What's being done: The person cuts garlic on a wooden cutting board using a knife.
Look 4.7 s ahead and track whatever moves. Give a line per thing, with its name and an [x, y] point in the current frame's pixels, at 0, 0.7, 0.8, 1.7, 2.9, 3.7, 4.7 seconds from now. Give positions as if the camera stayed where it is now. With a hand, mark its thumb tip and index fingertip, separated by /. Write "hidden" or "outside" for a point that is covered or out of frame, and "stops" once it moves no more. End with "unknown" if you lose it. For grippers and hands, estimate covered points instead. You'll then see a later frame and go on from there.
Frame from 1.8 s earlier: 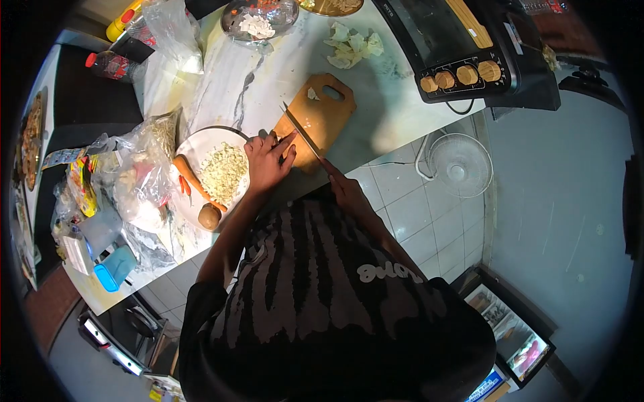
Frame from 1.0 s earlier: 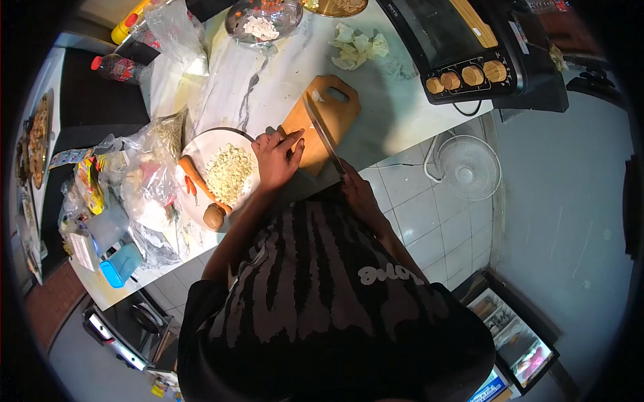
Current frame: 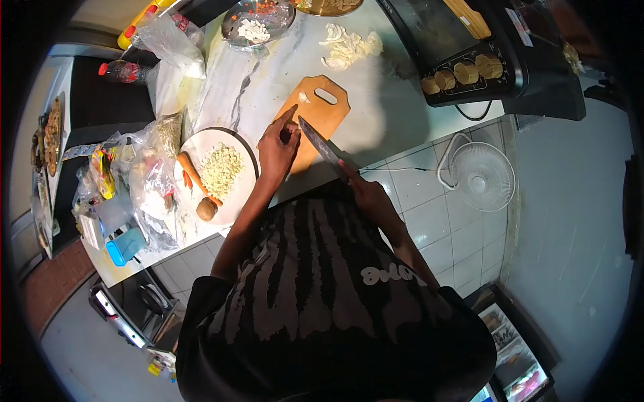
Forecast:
kitchen knife: [327, 152] [288, 171] [275, 176] [318, 117] [267, 167] [266, 158] [305, 81]
chopped garlic bits: [298, 127] [237, 165] [217, 180] hidden hidden hidden hidden
left hand: [297, 129]/[294, 106] [235, 163]/[230, 158] [216, 176]/[209, 173] [272, 136]/[264, 133] [217, 178]/[217, 184] unknown
right hand: [352, 180]/[343, 157] [314, 172]/[294, 162] [292, 170]/[269, 162] [349, 124]/[329, 111] [287, 160]/[267, 157] [290, 160]/[269, 149] [320, 114]/[315, 97]

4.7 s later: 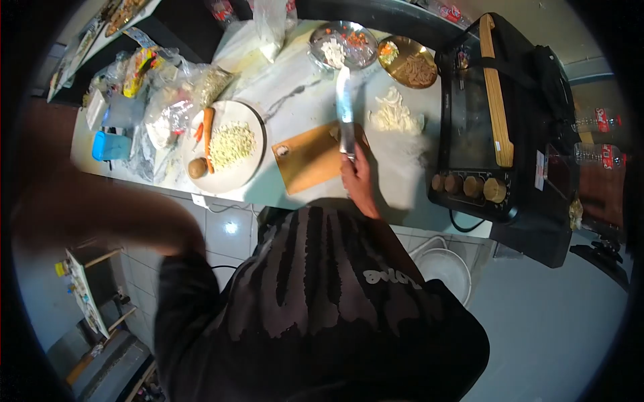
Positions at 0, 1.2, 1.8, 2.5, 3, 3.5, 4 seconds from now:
kitchen knife: [346, 121] [357, 131] [368, 146] [363, 146] [319, 166] stops
peeled garlic clove piece: [334, 134] [334, 134] [334, 134] [334, 134] [310, 144] stops
left hand: [40, 153]/[39, 141] [327, 271]/[348, 241] outside/[292, 393] [316, 215]/[319, 207] [306, 163]/[309, 149] stops
right hand: [340, 154]/[345, 138] [354, 157]/[355, 151] [359, 159]/[361, 158] [356, 170]/[359, 168] [322, 202]/[326, 180] stops

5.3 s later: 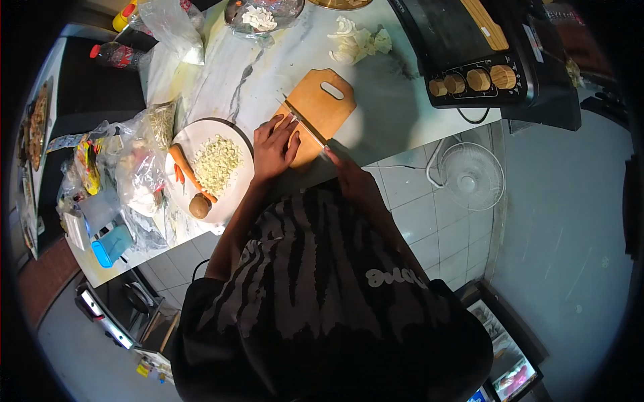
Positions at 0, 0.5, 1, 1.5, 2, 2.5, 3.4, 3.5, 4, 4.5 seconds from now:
kitchen knife: [313, 132] [314, 128] [316, 129] [310, 126] [307, 123] [337, 102] [304, 90] [304, 80] [332, 71] [326, 106]
peeled garlic clove piece: [294, 118] [293, 116] [295, 116] [293, 117] hidden hidden [289, 121] [289, 121] [295, 113] [302, 105]
left hand: [296, 133]/[295, 120] [295, 132]/[296, 117] [295, 131]/[295, 115] [294, 131]/[294, 116] [296, 130]/[293, 119] [298, 123]/[294, 117] [224, 158]/[205, 163] [280, 127]/[265, 123] [311, 108]/[305, 101] [309, 108]/[301, 106]
right hand: [338, 170]/[327, 146] [345, 166]/[330, 140] [345, 164]/[330, 140] [340, 159]/[323, 132] [335, 152]/[320, 129] [356, 135]/[350, 113] [327, 111]/[313, 96] [330, 102]/[319, 85] [358, 95]/[349, 79] [356, 128]/[339, 112]

